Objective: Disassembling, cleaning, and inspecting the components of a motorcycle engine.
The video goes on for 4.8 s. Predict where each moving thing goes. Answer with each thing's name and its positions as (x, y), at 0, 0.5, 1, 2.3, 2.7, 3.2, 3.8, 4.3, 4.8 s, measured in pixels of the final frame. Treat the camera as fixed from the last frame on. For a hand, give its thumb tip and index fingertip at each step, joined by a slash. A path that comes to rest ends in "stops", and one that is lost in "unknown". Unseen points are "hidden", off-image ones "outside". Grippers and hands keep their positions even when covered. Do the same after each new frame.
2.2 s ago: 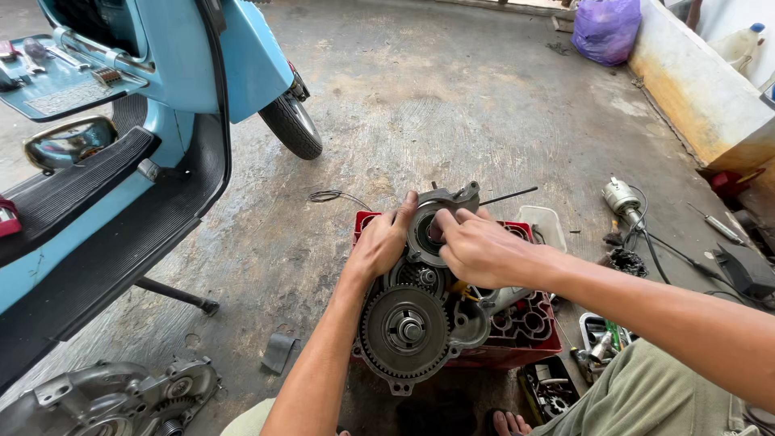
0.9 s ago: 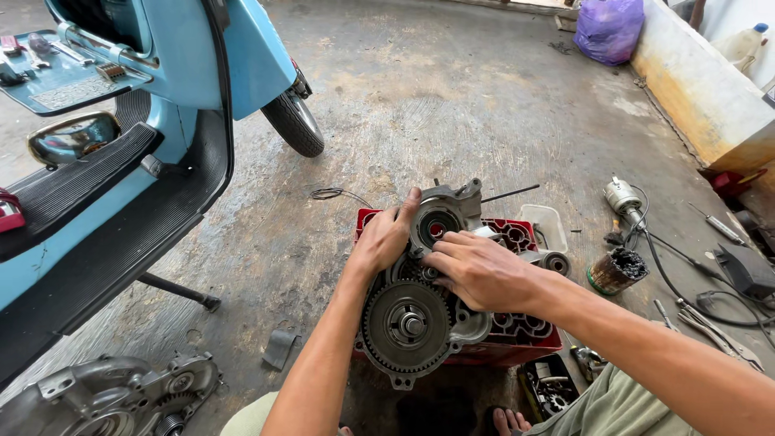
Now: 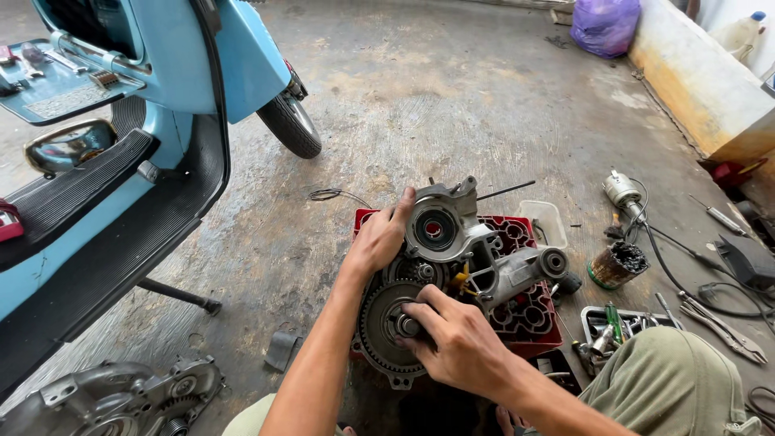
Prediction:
grey engine crankcase half with gears: (434, 274) (431, 275) (430, 275) (432, 270) (434, 270) (437, 273) (435, 278) (433, 278) (422, 289)
left hand: (411, 188)/(409, 208) (408, 191)/(407, 229) (408, 190)/(406, 234) (409, 190)/(405, 214) (411, 192)/(407, 212) (412, 191)/(408, 229) (425, 201)/(401, 215) (430, 209)/(407, 221) (412, 212)/(400, 218)
right hand: (398, 339)/(404, 308) (388, 334)/(402, 292) (380, 331)/(411, 325) (377, 349)/(409, 326) (391, 326)/(395, 312) (376, 318)/(415, 322) (489, 225)/(493, 237) (473, 221)/(474, 239) (466, 231)/(461, 249)

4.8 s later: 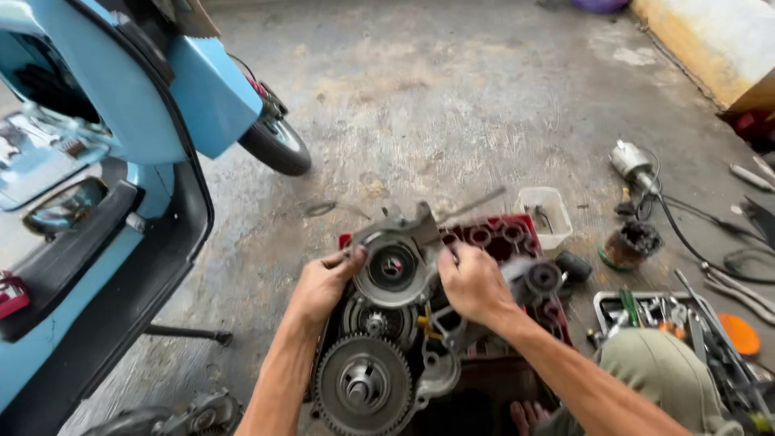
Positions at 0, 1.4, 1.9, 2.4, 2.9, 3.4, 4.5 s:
grey engine crankcase half with gears: (397, 320) (430, 284) (433, 286) (432, 293) (423, 276) (428, 266) (450, 274)
left hand: (374, 246)/(368, 248) (464, 271)/(389, 249) (469, 277)/(401, 241) (425, 228)/(423, 247) (402, 200)/(406, 236) (438, 222)/(468, 228) (395, 244)/(383, 217)
right hand: (436, 254)/(439, 268) (440, 216)/(420, 212) (444, 213)/(430, 223) (454, 283)/(477, 248) (388, 277)/(461, 240) (398, 281)/(465, 247) (473, 259)/(431, 194)

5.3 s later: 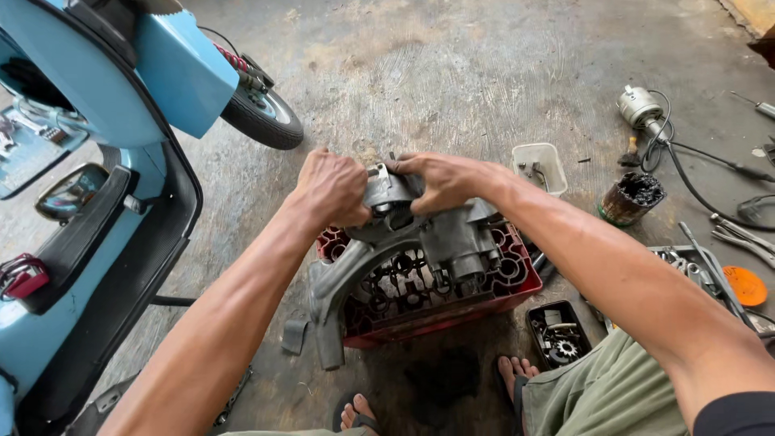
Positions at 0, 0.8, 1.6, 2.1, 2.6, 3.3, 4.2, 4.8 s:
grey engine crankcase half with gears: (409, 230) (392, 239) (402, 242) (408, 239) (434, 228) (426, 228) (435, 230) (412, 241)
dark grey rag: (442, 378) (442, 378) (442, 378) (442, 378) (442, 378) (442, 378) (442, 378) (427, 408)
left hand: (363, 209)/(347, 193) (328, 243)/(309, 200) (336, 209)/(319, 191) (362, 194)/(347, 174) (410, 179)/(393, 159) (391, 172)/(383, 170) (406, 168)/(393, 169) (395, 269)/(382, 226)
right hand: (424, 209)/(391, 167) (424, 217)/(406, 159) (461, 200)/(443, 180) (517, 195)/(501, 192) (630, 166)/(603, 163) (716, 185)/(682, 171) (565, 266)/(543, 247) (420, 416)/(405, 412)

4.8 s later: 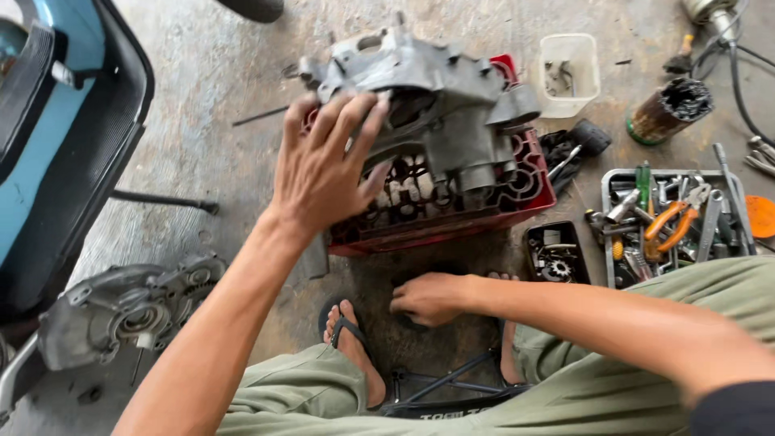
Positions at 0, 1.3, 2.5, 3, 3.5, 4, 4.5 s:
grey engine crankcase half with gears: (418, 124) (409, 119) (400, 113) (403, 118) (415, 112) stops
dark grey rag: (414, 308) (566, 63) (385, 136) (391, 175) (367, 142) (377, 146) (367, 138)
left hand: (394, 160)/(381, 99) (378, 81)/(342, 24) (363, 73)/(343, 29) (363, 67)/(345, 23) (365, 68)/(347, 23) (363, 70)/(343, 27) (372, 77)/(349, 27)
right hand: (407, 317)/(393, 312) (542, 112)/(574, 100) (378, 157)/(381, 115) (385, 182)/(378, 192) (361, 171)/(368, 115) (379, 171)/(385, 122) (362, 161)/(374, 130)

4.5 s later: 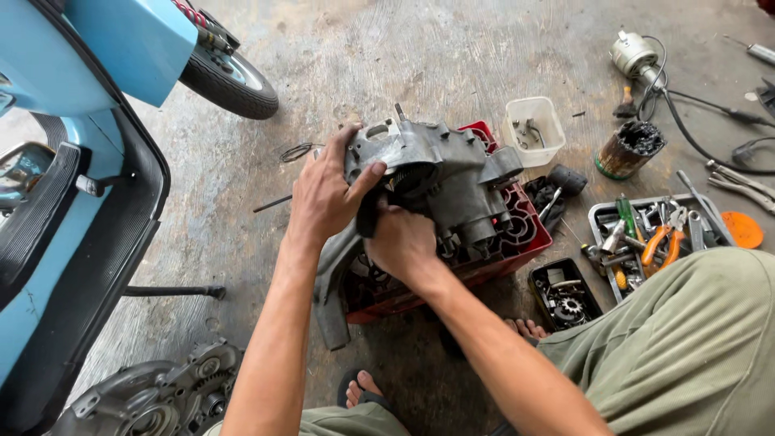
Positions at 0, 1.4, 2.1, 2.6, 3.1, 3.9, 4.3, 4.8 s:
grey engine crankcase half with gears: (418, 190) (407, 193) (425, 182) (431, 181) (425, 188) (426, 189) (422, 188) (419, 189)
dark grey rag: (371, 213) (344, 317) (397, 214) (409, 204) (384, 218) (393, 227) stops
right hand: (374, 235)/(380, 206) (351, 329)/(332, 309) (397, 225)/(402, 199) (402, 236)/(419, 187) (386, 245)/(385, 205) (393, 243)/(424, 181) (397, 232)/(415, 169) (388, 239)/(389, 205)

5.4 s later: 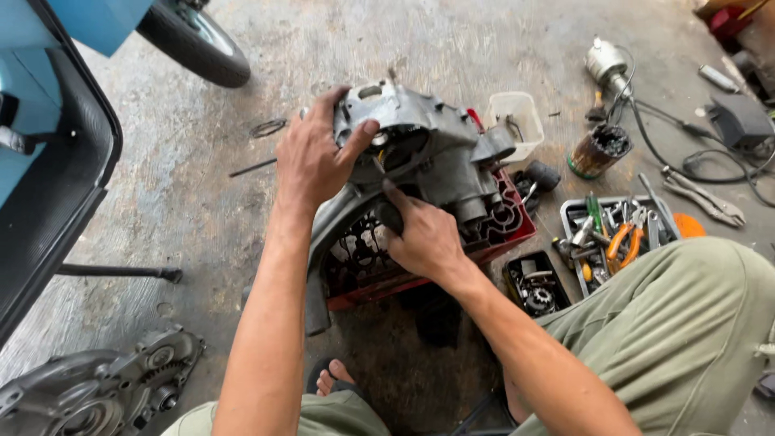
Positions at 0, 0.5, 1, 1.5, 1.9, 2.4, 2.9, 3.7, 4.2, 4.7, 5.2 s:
dark grey rag: (390, 214) (379, 233) (474, 295) (484, 234) (454, 268) (461, 295) (378, 245) (387, 247) stops
right hand: (390, 229)/(385, 183) (379, 249)/(367, 208) (473, 243)/(474, 250) (476, 224)/(467, 233) (479, 228)/(471, 240) (454, 238)/(463, 265) (361, 274)/(367, 243) (473, 229)/(466, 243) (482, 221)/(477, 233) (472, 221)/(476, 234) (478, 224)/(470, 237)

